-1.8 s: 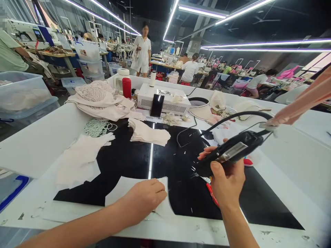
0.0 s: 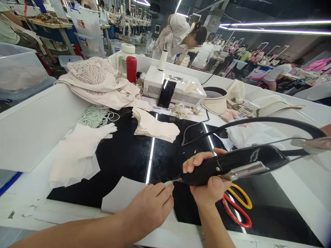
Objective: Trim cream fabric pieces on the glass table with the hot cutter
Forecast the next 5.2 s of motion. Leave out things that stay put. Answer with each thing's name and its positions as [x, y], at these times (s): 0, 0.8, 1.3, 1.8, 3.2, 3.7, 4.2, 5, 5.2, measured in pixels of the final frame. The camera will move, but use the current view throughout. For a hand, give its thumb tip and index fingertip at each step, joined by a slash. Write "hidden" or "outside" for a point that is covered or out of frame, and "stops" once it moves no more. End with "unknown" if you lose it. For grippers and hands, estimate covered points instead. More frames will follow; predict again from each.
black hot cutter: [233, 166] [233, 167] [233, 167] [232, 170] [296, 221] [287, 216] [299, 228] [292, 230] [291, 230]
cream fabric piece: [128, 198] [127, 198] [128, 198] [127, 198] [132, 186] [131, 186] [131, 187] [131, 183] [131, 183]
left hand: [167, 198]/[170, 198] [165, 196]/[168, 195] [166, 196]/[169, 195] [166, 197]/[170, 196] [174, 208]/[176, 206] [175, 208]/[176, 205] [175, 208]/[177, 206] [165, 203]/[168, 203] [165, 202]/[168, 202]
right hand: [212, 175]/[216, 152] [214, 177]/[217, 152] [211, 174]/[214, 153] [208, 178]/[213, 154] [243, 213]/[248, 185] [237, 212]/[241, 183] [245, 217]/[247, 187] [238, 219]/[243, 191] [243, 221]/[244, 190]

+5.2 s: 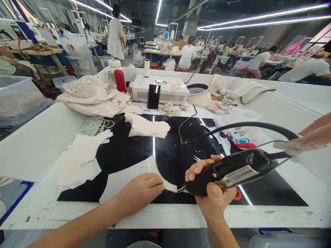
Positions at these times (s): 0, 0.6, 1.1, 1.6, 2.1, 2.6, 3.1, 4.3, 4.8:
black hot cutter: [230, 172] [211, 158] [220, 162] [220, 166] [215, 167] [226, 168] [224, 166] [216, 154] [209, 155]
cream fabric piece: [130, 178] [131, 179] [130, 178] [130, 178] [130, 178] [130, 177] [131, 176] [147, 196] [147, 198]
left hand: [162, 190]/[165, 190] [162, 189]/[166, 191] [161, 189]/[166, 190] [163, 190]/[165, 190] [162, 189]/[166, 188] [162, 188]/[166, 188] [154, 183]/[160, 182] [159, 193]/[164, 179] [159, 195]/[164, 180]
right hand: [209, 179]/[213, 159] [190, 165]/[198, 149] [199, 168]/[206, 151] [199, 174]/[204, 154] [193, 175]/[200, 155] [204, 176]/[211, 156] [203, 172]/[209, 154] [195, 162]/[199, 147] [190, 162]/[196, 148]

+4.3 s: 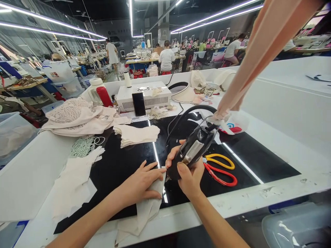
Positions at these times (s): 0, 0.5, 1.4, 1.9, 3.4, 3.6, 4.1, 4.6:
black hot cutter: [194, 149] [189, 151] [189, 162] [194, 159] [185, 159] [172, 148] [165, 145] [169, 151]
cream fabric piece: [148, 205] [148, 209] [149, 207] [153, 193] [144, 207] stops
left hand: [160, 200]/[162, 184] [160, 201]/[162, 184] [161, 202]/[169, 178] [146, 199]/[152, 199] [145, 184]/[152, 183] [146, 185]/[152, 184] [147, 186]/[153, 185] [144, 186]/[152, 187]
right hand: [176, 161]/[180, 145] [173, 162]/[178, 147] [172, 176]/[176, 155] [178, 173]/[181, 151] [170, 174]/[174, 151] [158, 158]/[165, 141] [151, 156]/[159, 141] [154, 161]/[162, 145]

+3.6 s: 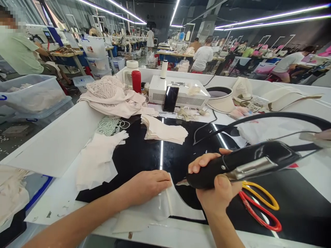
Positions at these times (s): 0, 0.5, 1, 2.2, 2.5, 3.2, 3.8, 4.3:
black hot cutter: [241, 166] [232, 160] [235, 169] [227, 171] [231, 175] [276, 211] [275, 210] [257, 199]
cream fabric piece: [159, 206] [159, 207] [159, 208] [168, 204] [168, 206] [154, 197] stops
left hand: [165, 185]/[172, 186] [166, 187]/[172, 187] [163, 185]/[171, 189] [166, 196]/[172, 199] [165, 197]/[173, 199] [177, 204]/[182, 204] [170, 211]/[179, 210] [172, 213]/[179, 211]
right hand: [217, 172]/[221, 152] [203, 164]/[210, 149] [209, 173]/[215, 155] [212, 183]/[218, 163] [217, 185]/[223, 165] [261, 229]/[261, 193] [261, 229]/[261, 192] [240, 213]/[244, 184]

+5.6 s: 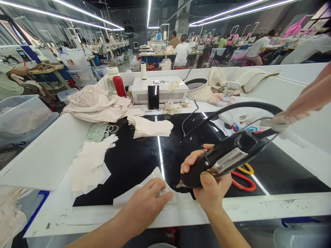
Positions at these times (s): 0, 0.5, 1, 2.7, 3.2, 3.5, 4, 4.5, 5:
black hot cutter: [223, 159] [238, 130] stops
cream fabric piece: [146, 188] [155, 170] [155, 146] hidden hidden hidden hidden hidden hidden
cream fabric piece: hidden hidden hidden [95, 165] [133, 180] [131, 191] [130, 191] [131, 188] [146, 163]
left hand: [161, 195]/[171, 195] [165, 179]/[163, 185] [150, 127]/[152, 124] [86, 149]/[91, 154] [127, 188]/[134, 184] [126, 176]/[133, 187] [131, 170]/[128, 182] [134, 163]/[125, 178] [161, 183]/[162, 172]

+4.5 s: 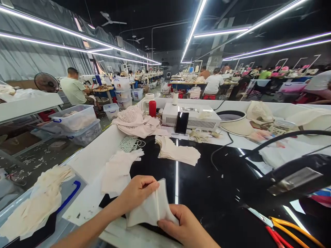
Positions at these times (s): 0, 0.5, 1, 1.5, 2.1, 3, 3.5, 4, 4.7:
black hot cutter: [290, 183] [290, 183] [290, 183] [290, 183] [286, 180] [250, 199] [251, 203] stops
cream fabric piece: [153, 207] [167, 186] [169, 188] [166, 190] [165, 193] [168, 196] stops
left hand: [159, 182]/[148, 194] [182, 216]/[184, 203] [176, 214]/[183, 208] [184, 214]/[187, 220] [189, 214]/[191, 221] [196, 219]/[198, 225] [198, 221]/[200, 225] [192, 216]/[198, 223] [194, 225]/[198, 232]
right hand: [157, 221]/[164, 230] [202, 185]/[186, 169] [205, 195]/[186, 184] [285, 216]/outside [242, 184]/[270, 163] [234, 208]/[239, 184] [235, 217]/[241, 189] [237, 221]/[243, 192] [237, 220]/[244, 192]

